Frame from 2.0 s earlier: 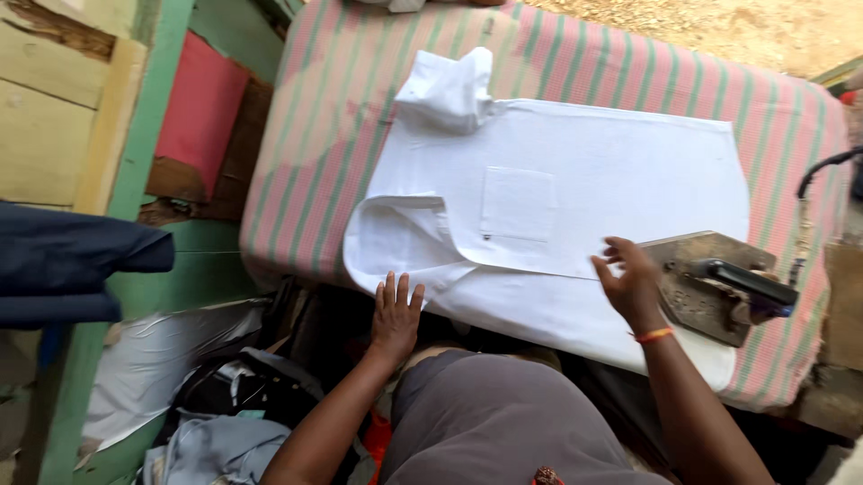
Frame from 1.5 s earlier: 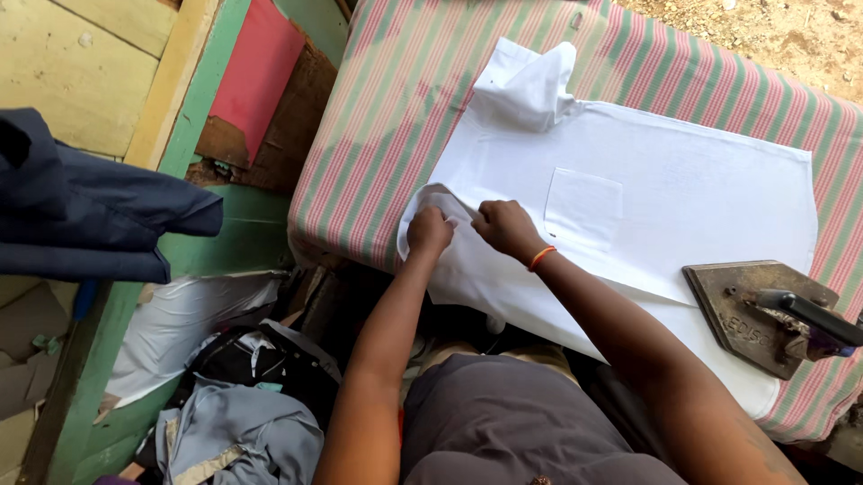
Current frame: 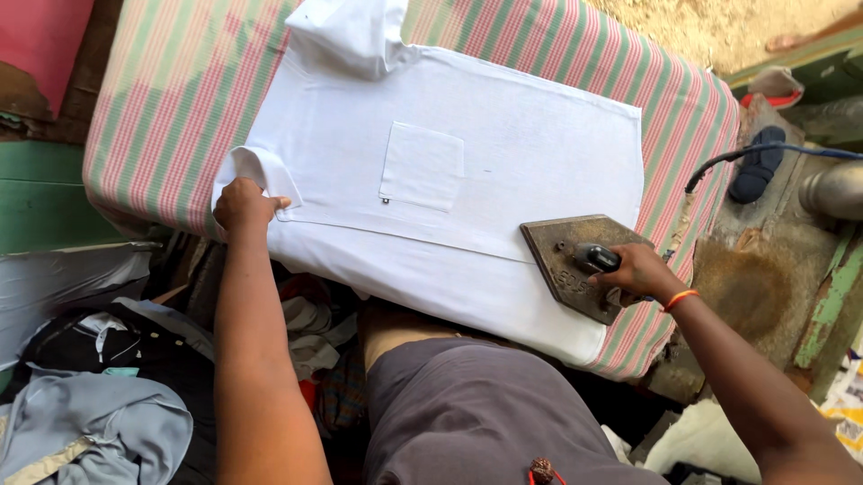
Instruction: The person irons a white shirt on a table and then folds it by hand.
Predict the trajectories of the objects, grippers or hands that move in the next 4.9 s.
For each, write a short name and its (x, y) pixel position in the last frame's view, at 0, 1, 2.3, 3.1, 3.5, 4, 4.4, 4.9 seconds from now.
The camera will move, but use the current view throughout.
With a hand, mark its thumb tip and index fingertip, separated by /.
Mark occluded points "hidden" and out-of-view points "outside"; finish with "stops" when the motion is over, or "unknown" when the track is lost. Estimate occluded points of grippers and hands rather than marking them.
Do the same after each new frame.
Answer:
white shirt: (438, 189) (438, 166) (421, 188) (460, 192) (471, 232) outside (529, 89) (493, 139)
heavy metal iron with black handle: (588, 265) (372, 201) (655, 291) (760, 348) stops
left hand: (289, 204)/(263, 204) (295, 192)/(261, 182) (276, 201)/(200, 155) (289, 205)/(261, 195) (209, 183)/(185, 165) outside (303, 95)/(311, 89) (266, 135)/(278, 127)
right hand: (593, 282)/(601, 270) (386, 202)/(392, 193) (695, 274)/(677, 286) (618, 297)/(626, 290) (615, 269)/(618, 266) (844, 111)/(862, 107) (694, 218)/(699, 212) (643, 265)/(639, 246)

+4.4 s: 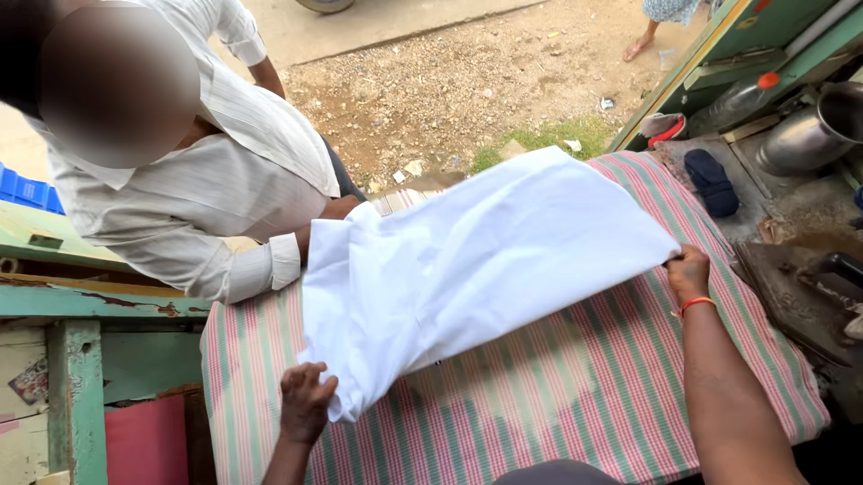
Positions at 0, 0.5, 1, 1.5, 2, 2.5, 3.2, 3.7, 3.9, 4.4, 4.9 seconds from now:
white shirt: (472, 263) (475, 305) (446, 305) (454, 287) (487, 358) (481, 364) (478, 381) (493, 352) (478, 362) (494, 374) (450, 356)
heavy metal iron with black handle: (812, 296) (812, 296) (812, 296) (812, 296) (812, 296) (812, 296) (812, 296) (812, 296) (812, 296) (763, 314) (518, 452)
left hand: (330, 390)/(332, 381) (320, 432)/(325, 419) (384, 305)/(397, 293) (394, 272)/(393, 269) outside outside (397, 458)/(373, 439) (659, 483)/(638, 429) outside/(743, 439) outside outside
right hand: (661, 249)/(661, 242) (663, 307)/(647, 293) (587, 240)/(565, 229) (562, 209)/(554, 202) (717, 401)/(713, 395) (687, 429)/(697, 412) (614, 405)/(616, 377) (637, 370)/(642, 333) (760, 320)/(776, 289) (765, 315)/(766, 294) (532, 457)/(520, 432)

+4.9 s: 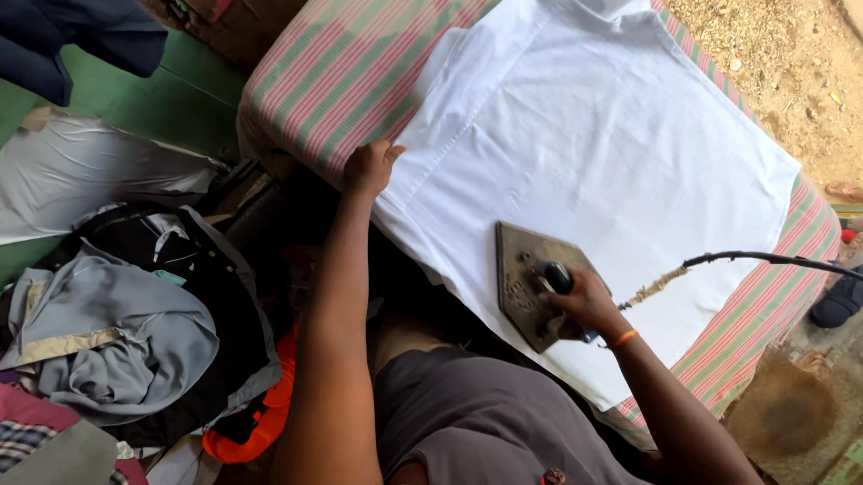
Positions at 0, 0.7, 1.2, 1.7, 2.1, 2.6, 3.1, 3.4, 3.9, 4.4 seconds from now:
white shirt: (587, 189) (563, 201) (563, 201) (578, 204) (560, 208) (572, 209) (564, 200) (556, 203) (547, 207) (525, 201)
heavy metal iron with black handle: (546, 286) (433, 198) (570, 312) (644, 422) (657, 368) (708, 244) (594, 140) (574, 104) (686, 189) (743, 226)
left hand: (406, 147)/(386, 159) (318, 196)/(321, 206) (326, 211)/(324, 208) (664, 316)/(682, 288) (754, 324)/(754, 304) (534, 228)/(545, 190) (530, 229)/(538, 194) (532, 229)/(537, 193) (546, 242)/(554, 201) (618, 360)/(637, 322)
right hand: (546, 300)/(549, 283) (421, 178)/(411, 139) (582, 301)/(591, 269) (671, 432)/(672, 427) (704, 374)/(706, 369) (736, 237)/(750, 227) (609, 125)/(620, 114) (587, 96)/(577, 66) (722, 175)/(760, 157) (801, 226)/(821, 202)

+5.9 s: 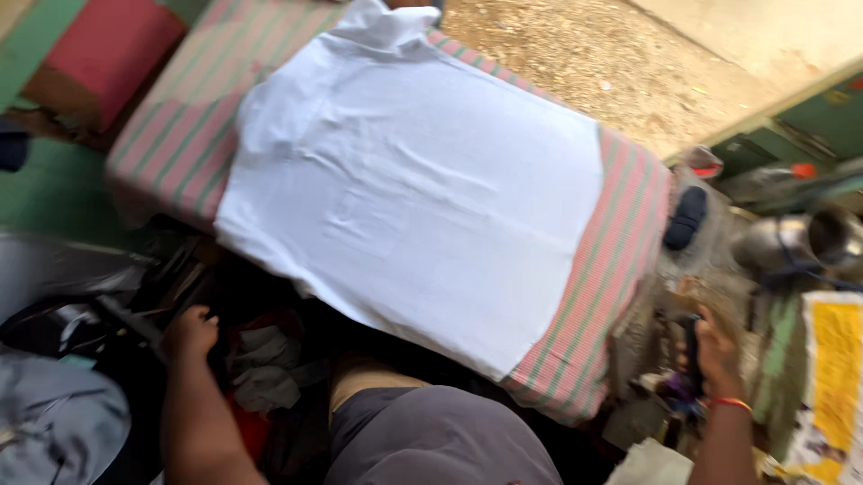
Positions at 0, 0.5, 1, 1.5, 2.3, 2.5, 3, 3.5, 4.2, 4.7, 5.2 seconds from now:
white shirt: (411, 195) (410, 188) (393, 165) (424, 142) (416, 141) (416, 136) (431, 146) (425, 154) (422, 139) (437, 143) (424, 129)
heavy metal iron with black handle: (661, 353) (601, 298) stops
left hand: (217, 316)/(207, 308) (215, 233)/(217, 212) (169, 164)/(182, 165) (252, 29)/(252, 41) (203, 112)/(201, 85) (218, 120)/(225, 116) (268, 132)/(273, 127) (254, 114)/(263, 111) (268, 122)/(278, 122) (268, 97)/(284, 127) (246, 79)/(247, 88)
right hand: (699, 316)/(696, 302) (469, 340)/(469, 352) (511, 298)/(508, 295) (537, 193)/(539, 207) (520, 271)/(536, 271) (444, 159)/(452, 159) (347, 71)/(354, 68) (362, 184)/(366, 188) (326, 203)/(314, 185) (363, 120)/(364, 128) (316, 158)/(331, 128)

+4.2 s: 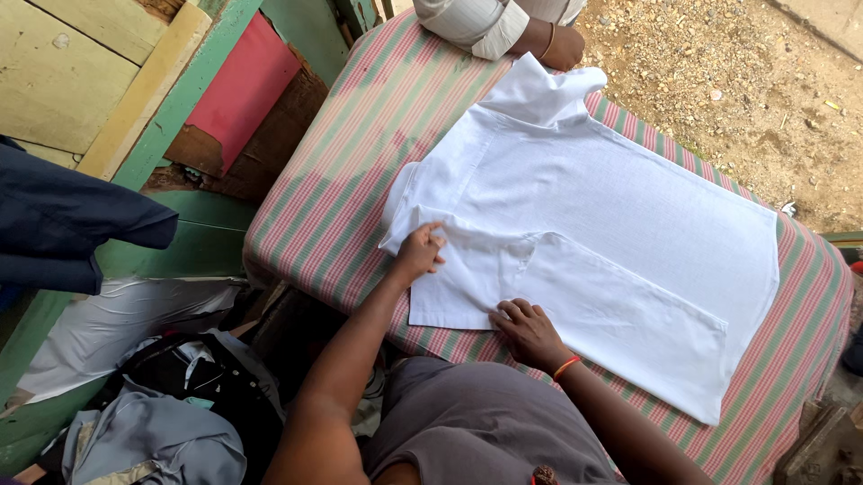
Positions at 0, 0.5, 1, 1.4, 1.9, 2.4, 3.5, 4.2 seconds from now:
white shirt: (587, 242) (595, 235) (592, 222) (590, 230) (579, 245) (562, 282) (587, 277) (565, 283)
left hand: (438, 239)/(442, 232) (431, 205)/(441, 230) (421, 198)/(419, 204) (457, 139)/(458, 126) (454, 148)/(461, 142) (425, 179)/(428, 184) (499, 239)/(490, 187) (570, 261)/(579, 229)
right hand: (508, 336)/(493, 315) (539, 238)/(533, 240) (489, 279)/(502, 244) (702, 219)/(711, 203) (741, 237)/(751, 232) (676, 411)/(674, 396) (554, 208)/(558, 211) (744, 345)/(781, 338)

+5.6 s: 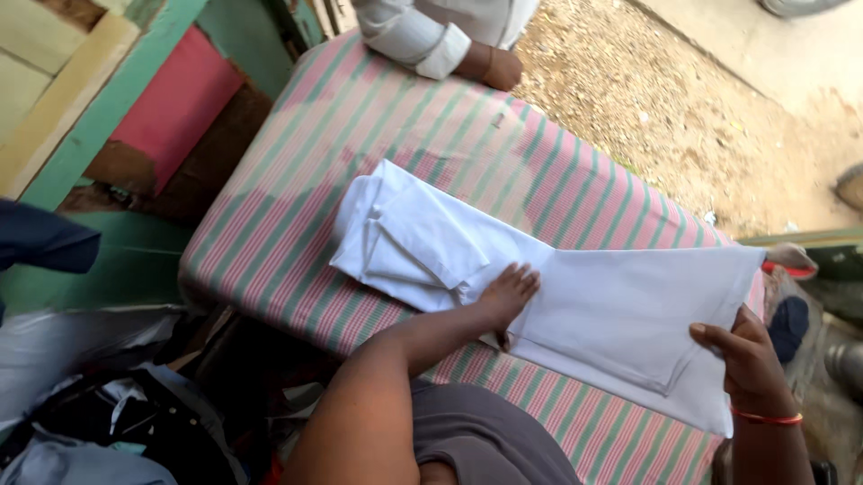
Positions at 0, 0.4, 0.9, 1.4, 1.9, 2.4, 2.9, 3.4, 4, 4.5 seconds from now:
white shirt: (539, 296) (429, 263) (430, 244) (430, 246) (438, 242) (447, 250) (407, 247) (404, 238) (409, 231) (441, 142)
left hand: (500, 346)/(533, 272) (514, 367)/(515, 312) (518, 334)/(523, 301) (460, 247)/(453, 205) (480, 280)/(484, 220) (436, 277)/(466, 202) (443, 340)/(422, 321) (465, 251)/(452, 209) (416, 244)/(400, 210) (458, 201)/(443, 164)
right hand: (694, 321)/(691, 283) (405, 212)/(416, 174) (496, 282)/(517, 247) (531, 236)/(536, 228) (543, 233)/(547, 238) (523, 277)/(521, 262) (386, 215)/(406, 181) (427, 257)/(436, 220) (454, 251)/(447, 255) (484, 102)/(489, 88)

